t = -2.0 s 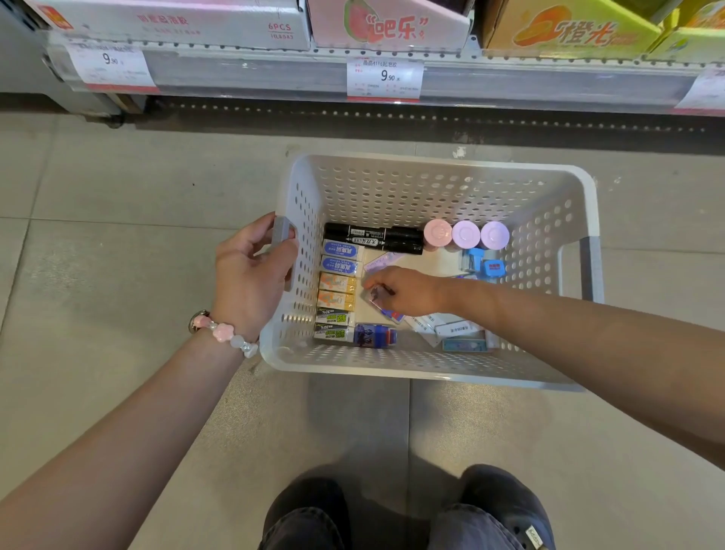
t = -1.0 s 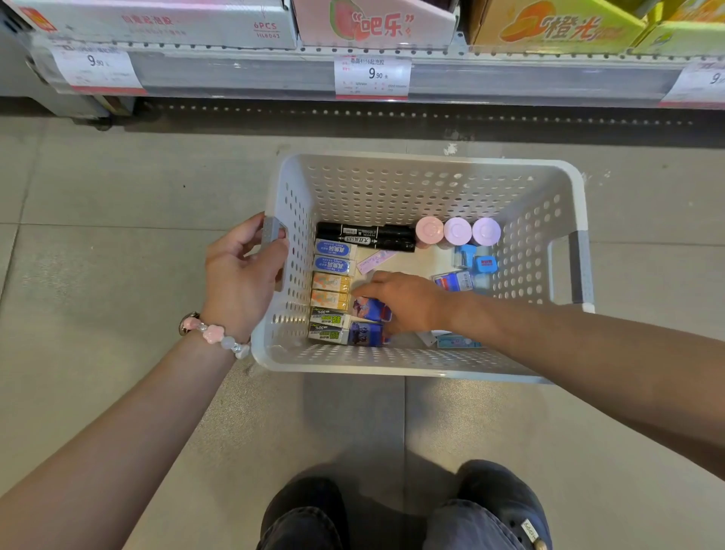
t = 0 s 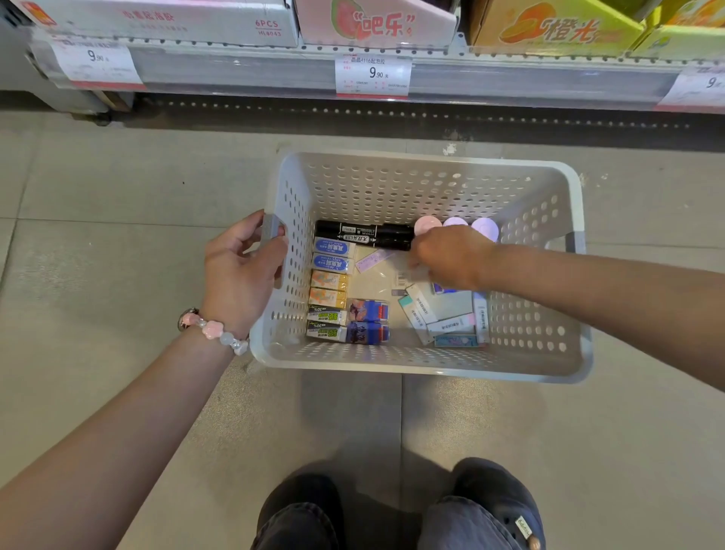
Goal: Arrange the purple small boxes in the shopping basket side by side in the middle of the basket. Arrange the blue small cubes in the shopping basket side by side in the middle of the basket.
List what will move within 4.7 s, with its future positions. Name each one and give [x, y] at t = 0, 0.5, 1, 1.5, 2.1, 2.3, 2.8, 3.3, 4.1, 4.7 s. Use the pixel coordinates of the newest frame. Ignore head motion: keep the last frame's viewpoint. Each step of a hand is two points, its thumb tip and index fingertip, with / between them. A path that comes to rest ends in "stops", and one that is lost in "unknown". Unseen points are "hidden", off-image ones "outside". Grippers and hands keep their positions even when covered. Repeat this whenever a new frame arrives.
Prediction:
small blue and red box: [444, 286] [396, 280] [391, 273] [368, 289] stops
slim purple box with teal cap: [415, 320] [415, 320] [415, 320] [415, 320] [415, 320] [415, 322] [418, 311] [398, 320] stops
right hand: [439, 256]/[416, 257] [405, 287]/[389, 268] [402, 285]/[385, 263] [382, 298]/[366, 272] [416, 295]/[396, 279] [419, 300]/[402, 294] [413, 288]/[404, 283] [400, 296]/[392, 291] [412, 294]/[412, 282] [414, 295]/[416, 291]

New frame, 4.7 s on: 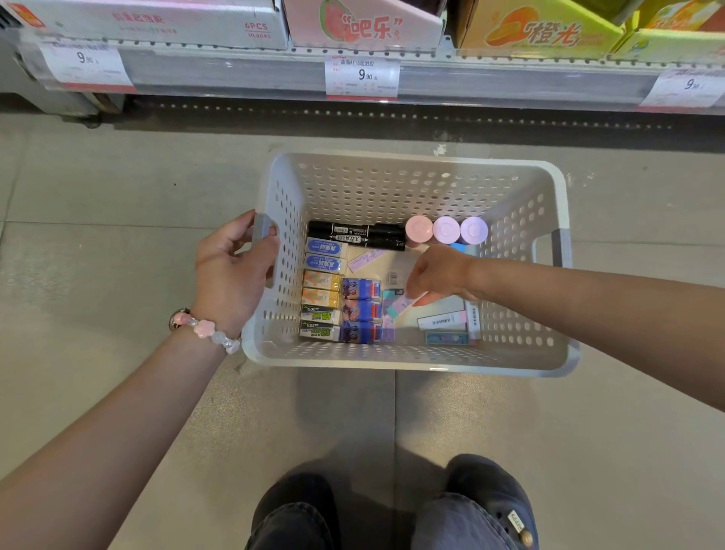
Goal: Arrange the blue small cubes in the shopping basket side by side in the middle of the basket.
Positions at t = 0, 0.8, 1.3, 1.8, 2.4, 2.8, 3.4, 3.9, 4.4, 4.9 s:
slim teal box with pink cap: [442, 321] [442, 321] [442, 321] [442, 321] [418, 290] [428, 294] [407, 313] [414, 320] stops
right hand: [406, 294]/[408, 290] [419, 300]/[408, 283] [402, 300]/[398, 283] [410, 297]/[407, 287] [416, 294]/[421, 298] [423, 294]/[412, 274] [411, 297]/[416, 292] [411, 298]/[413, 288] [454, 335]/[441, 322] [444, 339]/[445, 338]

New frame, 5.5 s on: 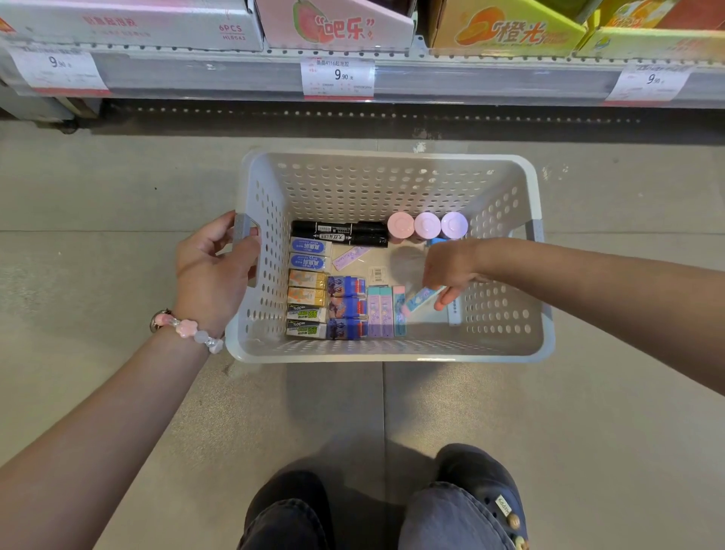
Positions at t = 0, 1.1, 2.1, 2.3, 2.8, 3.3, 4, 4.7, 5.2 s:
slim teal box with pink cap: [423, 298] [412, 315] stops
slim pink box with purple cap: [454, 311] hidden [458, 317] [450, 312] [431, 299] [423, 315] stops
slim lavender box: [351, 255] [351, 255] [351, 255] [351, 255] [351, 255] [351, 255] [351, 255] [341, 256] [370, 252]
right hand: [429, 287]/[427, 290] [409, 293]/[408, 273] [440, 312]/[447, 306] [424, 315]/[455, 309] [426, 281]/[413, 279] [428, 286]/[427, 283] [394, 267]/[380, 262] [354, 254]/[341, 244] [364, 247]/[369, 248]

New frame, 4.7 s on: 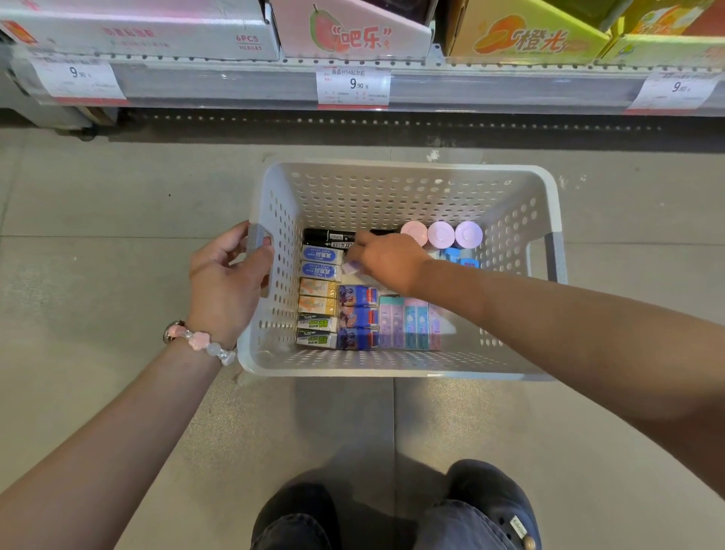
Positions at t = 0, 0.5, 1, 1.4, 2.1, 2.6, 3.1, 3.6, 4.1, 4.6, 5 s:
slim lavender box: [353, 265] [385, 265] [462, 318] [449, 329] stops
small blue cube: [468, 264] [468, 264] [468, 264] [468, 264] [468, 264] [468, 264] [428, 267] [386, 271] [355, 263] stops
small blue cube: [450, 254] [450, 254] [450, 254] [450, 254] [450, 254] [450, 254] [450, 254] [450, 254] [450, 254] [426, 260] [408, 264]
right hand: [365, 263]/[352, 252] [378, 257]/[382, 259] [459, 301]/[449, 295] [451, 292]/[446, 290] [448, 296]/[446, 289] [450, 293]/[444, 283] [461, 259]/[447, 256] [384, 276]/[390, 260] [355, 270]/[355, 252] [454, 258]/[446, 270] [447, 257]/[425, 263]

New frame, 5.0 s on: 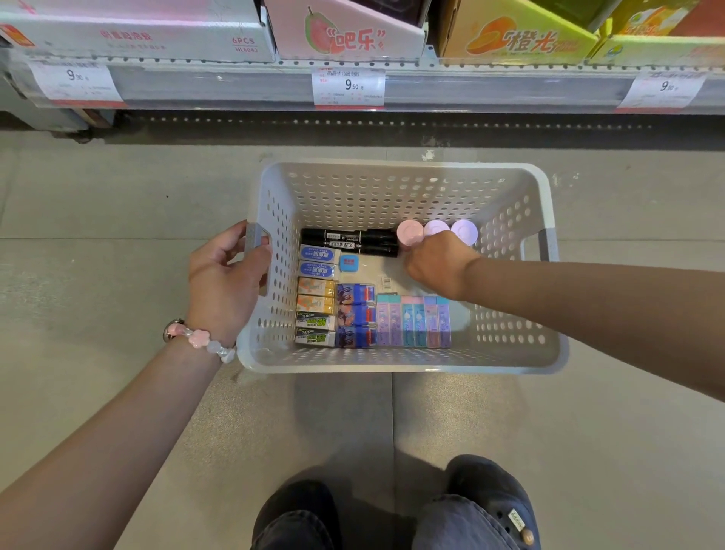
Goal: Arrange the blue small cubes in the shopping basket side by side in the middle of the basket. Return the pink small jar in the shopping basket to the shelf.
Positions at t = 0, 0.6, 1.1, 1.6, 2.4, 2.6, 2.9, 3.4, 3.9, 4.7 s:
white perforated plastic basket: [402, 268] [402, 268] [403, 267] [403, 267] [395, 271] [399, 270] [402, 259] [485, 114] hidden hidden
small blue cube: [405, 263] [381, 268] [371, 265] [369, 262] hidden hidden hidden hidden hidden hidden
left hand: [265, 246]/[273, 227] [266, 243]/[272, 228] [266, 242]/[268, 224] [266, 242]/[270, 225] [286, 285]/[285, 255] [273, 290]/[280, 252] [259, 279]/[277, 235] [114, 126]/[204, 63] unknown
right hand: [444, 254]/[422, 261] [377, 277]/[375, 255] [382, 273]/[372, 254] [378, 270]/[365, 251] [527, 267]/[522, 203] [537, 269]/[557, 201] [553, 252]/[550, 198] outside unknown

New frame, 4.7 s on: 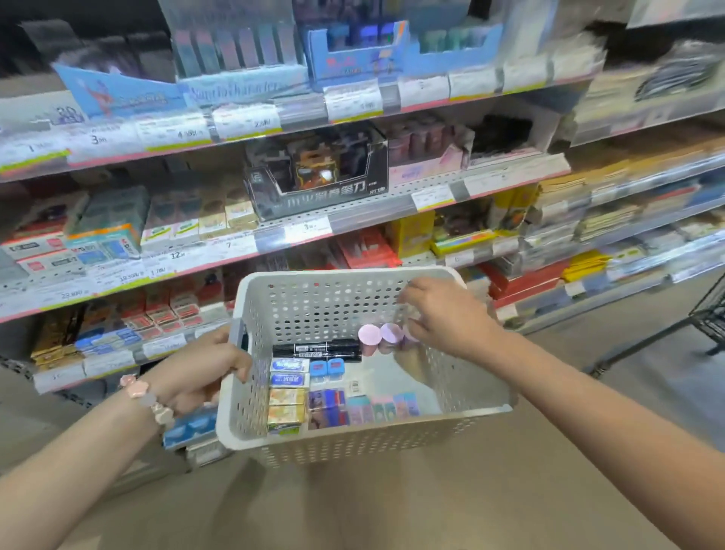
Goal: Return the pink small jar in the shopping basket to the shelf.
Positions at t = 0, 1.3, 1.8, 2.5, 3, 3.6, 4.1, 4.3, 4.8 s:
white perforated plastic basket: [360, 365] [481, 234] [476, 226] [483, 224] [485, 216] [486, 216] [490, 211] stops
small pink jar: [369, 338] [474, 229] [442, 136] hidden hidden [443, 125] [443, 125] hidden hidden
small lilac jar: [391, 336] [391, 336] [391, 336] [391, 336] [391, 336] [468, 224] [476, 179] [457, 131] [436, 139]
left hand: [242, 378]/[270, 340] [406, 238]/[394, 234] [403, 239]/[399, 227] [416, 240]/[408, 233] [420, 230]/[410, 218] [414, 228]/[407, 222] stops
right hand: [413, 324]/[402, 302] [476, 237]/[472, 217] [446, 137]/[445, 133] [423, 131]/[425, 139] [445, 138]/[415, 133] [485, 215]/[474, 218] [487, 175]/[466, 178] [464, 136]/[461, 130] [446, 146]/[445, 150]

